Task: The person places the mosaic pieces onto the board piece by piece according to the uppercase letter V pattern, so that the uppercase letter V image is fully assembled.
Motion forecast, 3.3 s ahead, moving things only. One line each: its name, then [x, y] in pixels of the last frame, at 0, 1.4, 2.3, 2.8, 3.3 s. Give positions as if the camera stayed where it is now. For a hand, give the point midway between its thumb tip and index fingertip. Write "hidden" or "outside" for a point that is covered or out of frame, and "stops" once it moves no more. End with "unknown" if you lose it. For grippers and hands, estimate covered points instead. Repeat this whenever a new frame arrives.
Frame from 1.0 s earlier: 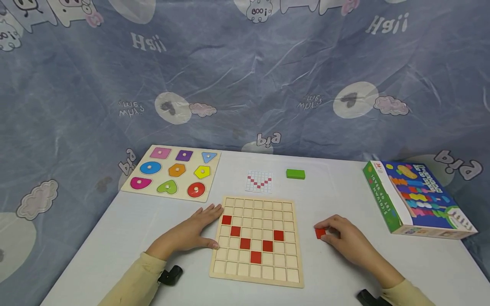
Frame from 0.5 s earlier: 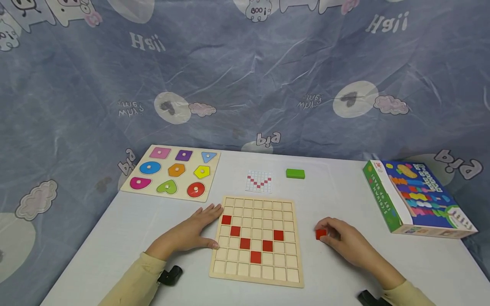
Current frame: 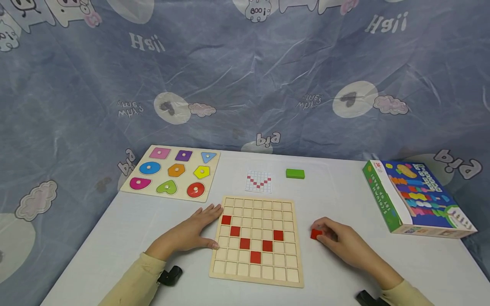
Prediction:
red square mosaic tile: [316, 235] [296, 227] [289, 225] stops
right hand: [320, 235] [305, 226] [296, 225] stops

